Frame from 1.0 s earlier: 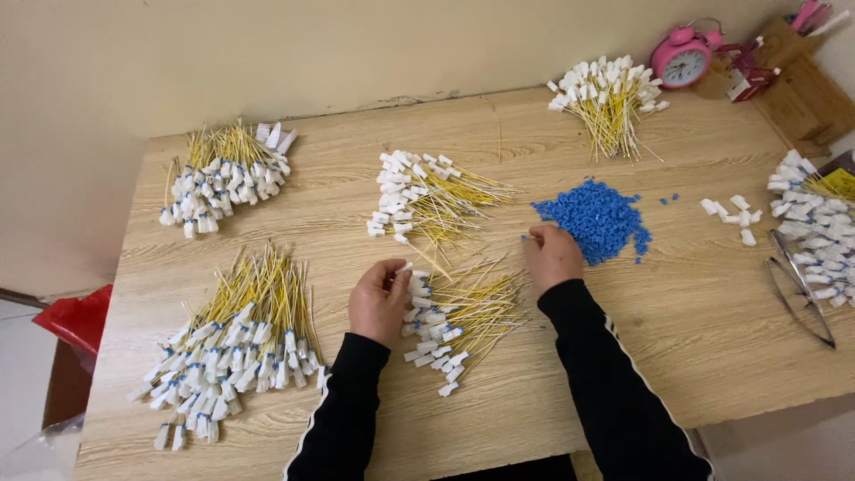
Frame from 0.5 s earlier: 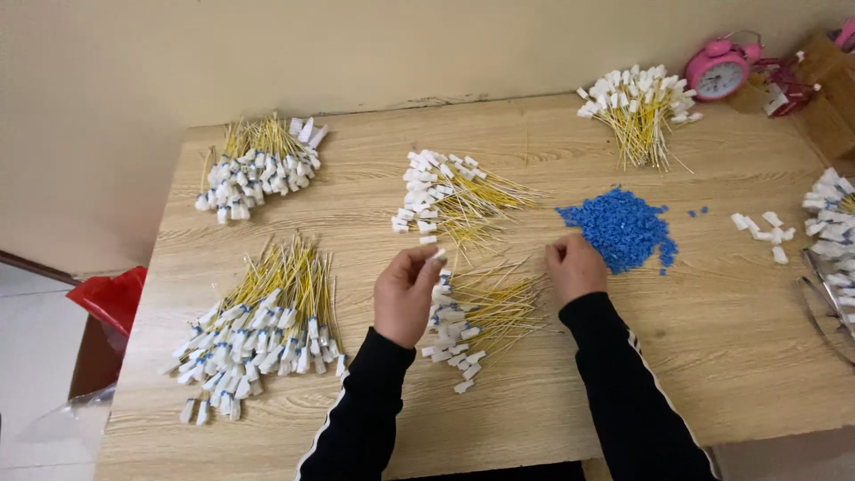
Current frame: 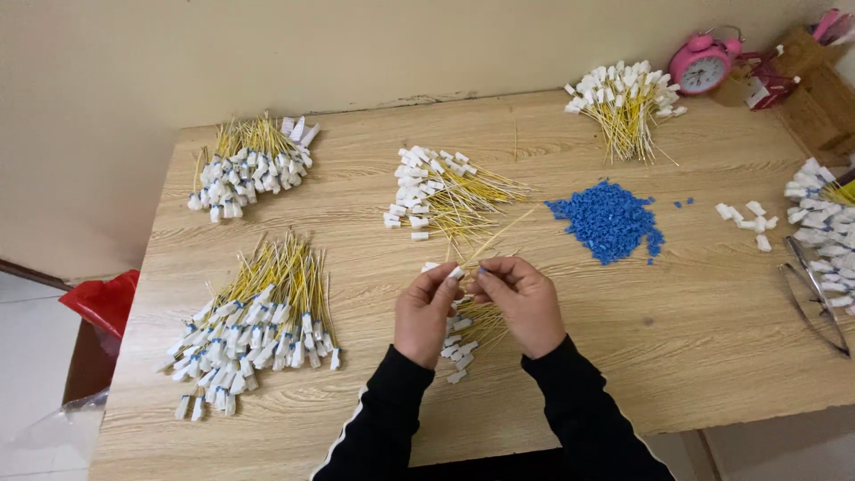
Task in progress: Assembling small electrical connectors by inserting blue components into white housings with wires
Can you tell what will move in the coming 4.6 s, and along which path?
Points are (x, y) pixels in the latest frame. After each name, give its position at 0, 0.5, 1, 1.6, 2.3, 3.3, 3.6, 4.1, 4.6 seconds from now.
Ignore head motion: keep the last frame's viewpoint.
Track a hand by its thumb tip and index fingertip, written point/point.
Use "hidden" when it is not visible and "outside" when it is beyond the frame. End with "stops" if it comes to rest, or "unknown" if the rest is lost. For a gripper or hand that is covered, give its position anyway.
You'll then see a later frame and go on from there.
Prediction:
white connector with yellow wires: (457, 273) (468, 283) (467, 283) (469, 285) hidden hidden hidden hidden hidden
small bunch of white and blue wired connectors: (468, 325) (468, 325) (468, 325) (468, 325) (468, 325) (460, 301) (466, 296) stops
left hand: (454, 281)/(456, 266) (467, 289)/(469, 274) (464, 289)/(466, 275) (470, 290)/(472, 275) (431, 293)/(437, 284) (439, 221)/(443, 220) (428, 218)/(432, 211) (418, 230)/(421, 214) (447, 292)/(434, 266)
right hand: (481, 277)/(482, 265) (479, 276)/(475, 266) (474, 294)/(469, 276) (476, 300)/(473, 275) (490, 282)/(473, 266) (450, 285)/(451, 277) (463, 371)/(451, 284) (475, 374)/(462, 290) (470, 340)/(471, 288)

